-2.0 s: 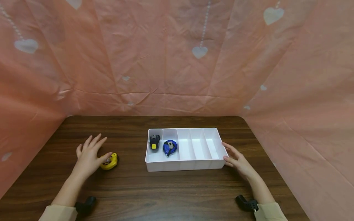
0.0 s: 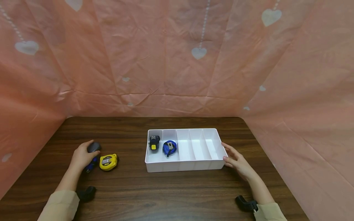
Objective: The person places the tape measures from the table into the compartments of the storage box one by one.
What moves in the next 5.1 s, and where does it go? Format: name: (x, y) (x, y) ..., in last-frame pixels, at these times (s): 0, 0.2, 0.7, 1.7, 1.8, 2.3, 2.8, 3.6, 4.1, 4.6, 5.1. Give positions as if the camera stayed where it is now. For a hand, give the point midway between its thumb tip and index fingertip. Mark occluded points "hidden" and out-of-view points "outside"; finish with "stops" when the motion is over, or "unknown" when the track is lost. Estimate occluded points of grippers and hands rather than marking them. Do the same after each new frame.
gray tape measure with orange button: (93, 148) (93, 148) (93, 148) (92, 145) (93, 145) (93, 143) (99, 141) (117, 138) (128, 139) (139, 139) (149, 139)
left hand: (99, 146) (99, 146) (99, 146) (98, 143) (98, 143) (99, 141) (106, 138) (124, 136) (136, 137) (146, 138) (155, 138)

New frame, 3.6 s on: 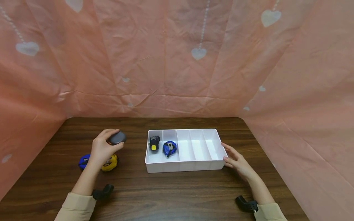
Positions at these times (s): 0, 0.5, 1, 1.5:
gray tape measure with orange button: (117, 138) (128, 139) (139, 140) (149, 140)
left hand: (125, 136) (136, 137) (147, 139) (156, 139)

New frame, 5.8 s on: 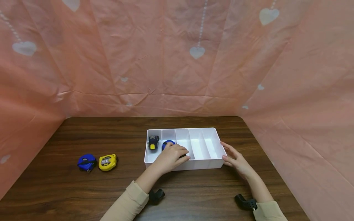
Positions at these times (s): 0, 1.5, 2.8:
left hand: (193, 155) (187, 151) (168, 149)

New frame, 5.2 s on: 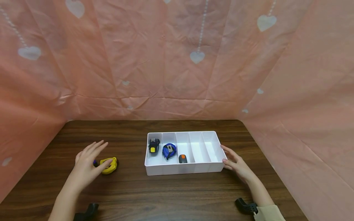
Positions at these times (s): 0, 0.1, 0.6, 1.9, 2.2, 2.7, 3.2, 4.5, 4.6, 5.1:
blue tape measure with black strap: (95, 163) (95, 163) (95, 163) (95, 163) (95, 163) (87, 165) (86, 165) (86, 160) (87, 160) (91, 156)
left hand: (114, 152) (112, 152) (101, 153) (94, 161) (94, 163) (94, 164) (94, 164) (93, 158) (94, 158) (98, 155)

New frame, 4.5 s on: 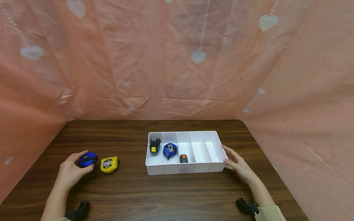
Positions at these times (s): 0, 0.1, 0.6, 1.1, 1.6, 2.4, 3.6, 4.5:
blue tape measure with black strap: (88, 160) (88, 159) (92, 155) (98, 151) (103, 149) (112, 146) (131, 142) (147, 142)
left hand: (94, 158) (95, 158) (99, 154) (104, 150) (110, 148) (118, 144) (138, 141) (153, 142)

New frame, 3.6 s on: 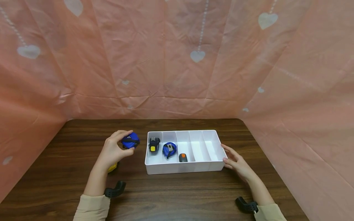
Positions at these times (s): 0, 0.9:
blue tape measure with black strap: (131, 141) (146, 142)
left hand: (137, 140) (153, 141)

